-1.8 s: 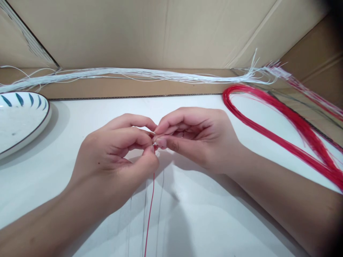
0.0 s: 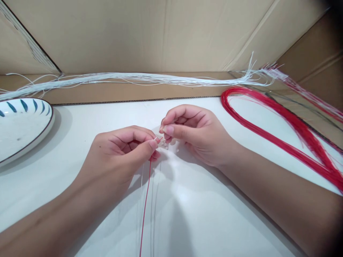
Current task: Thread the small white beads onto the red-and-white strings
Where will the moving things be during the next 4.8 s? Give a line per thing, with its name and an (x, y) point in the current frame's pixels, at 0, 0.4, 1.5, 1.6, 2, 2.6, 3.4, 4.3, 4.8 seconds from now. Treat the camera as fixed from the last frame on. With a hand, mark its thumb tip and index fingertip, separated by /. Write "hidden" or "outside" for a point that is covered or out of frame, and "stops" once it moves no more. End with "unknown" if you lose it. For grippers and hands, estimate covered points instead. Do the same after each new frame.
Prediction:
red-and-white string with small beads: (150, 168) (149, 168) (147, 175) (146, 175) (145, 179) (145, 181) (145, 182) (140, 195) (138, 205)
left hand: (158, 139)/(160, 150) (157, 136)/(158, 147) (159, 139)/(162, 151) (158, 139)/(161, 152) (158, 141)/(162, 155) (158, 143)/(162, 155) (159, 145)/(164, 154) (154, 148)/(158, 156) (153, 152)/(162, 162)
right hand: (160, 131)/(166, 125) (161, 127)/(161, 127) (161, 132)/(160, 132) (161, 133)/(160, 132) (162, 142)/(166, 137) (161, 143)/(166, 137) (162, 142)/(166, 137) (158, 146)/(166, 139) (154, 148)/(158, 144)

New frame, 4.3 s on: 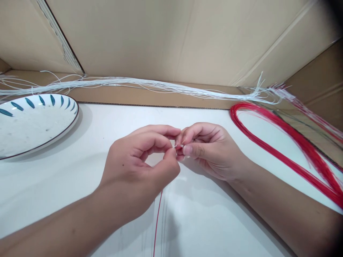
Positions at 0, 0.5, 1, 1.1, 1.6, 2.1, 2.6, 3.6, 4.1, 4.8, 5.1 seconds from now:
red-and-white string with small beads: (162, 192) (159, 202) (169, 175) (169, 174) (170, 177) (167, 183) (166, 189) (170, 186) (178, 168) (179, 171) (176, 172)
left hand: (173, 151)/(179, 159) (171, 155)/(181, 164) (175, 145)/(181, 155) (176, 144)/(180, 155) (175, 149)/(178, 162) (166, 154)/(175, 166) (162, 156)/(171, 167) (165, 156)/(175, 167) (183, 142)/(185, 149) (185, 143)/(184, 154) (184, 144)/(183, 156)
right hand: (180, 150)/(188, 144) (175, 151)/(181, 148) (177, 144)/(182, 134) (179, 142)/(184, 133) (176, 146)/(181, 139) (175, 148)/(180, 146) (176, 148)/(181, 150) (176, 148)/(178, 151) (178, 139)/(184, 133) (175, 141)/(183, 129) (174, 143)/(182, 129)

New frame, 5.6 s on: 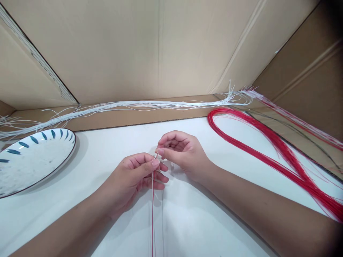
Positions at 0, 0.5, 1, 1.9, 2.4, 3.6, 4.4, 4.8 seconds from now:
red-and-white string with small beads: (153, 182) (157, 181) (147, 183) (145, 185) (144, 199) (149, 184) stops
left hand: (161, 158)/(163, 169) (158, 156)/(164, 168) (156, 159)/(155, 174) (154, 158)/(154, 175) (154, 163)/(156, 178) (157, 157)/(159, 163) (156, 162)/(158, 178) (156, 162)/(156, 176)
right hand: (153, 156)/(161, 145) (154, 155)/(161, 144) (153, 156)/(159, 145) (152, 162)/(158, 146) (151, 164)/(156, 148) (153, 155)/(156, 158) (152, 162)/(156, 162) (156, 156)/(157, 155)

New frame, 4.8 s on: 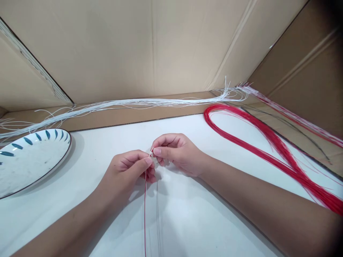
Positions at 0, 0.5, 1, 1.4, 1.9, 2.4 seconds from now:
red-and-white string with small beads: (146, 181) (155, 180) (150, 188) (153, 186) stops
left hand: (152, 159)/(153, 172) (158, 154)/(161, 167) (156, 159)/(157, 167) (157, 156)/(158, 162) (156, 156)/(153, 164) (157, 157)/(154, 166)

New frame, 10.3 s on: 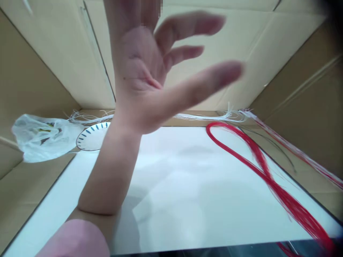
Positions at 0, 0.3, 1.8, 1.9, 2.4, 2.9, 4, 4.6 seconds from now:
red-and-white string with small beads: hidden (176, 143) (166, 160) stops
left hand: (148, 117)/(189, 100) (170, 137)/(175, 133) (170, 146)/(170, 149) (171, 146)/(170, 150) (170, 147)/(170, 151) (171, 147)/(172, 152) (166, 145)/(167, 149) (171, 149)/(170, 154)

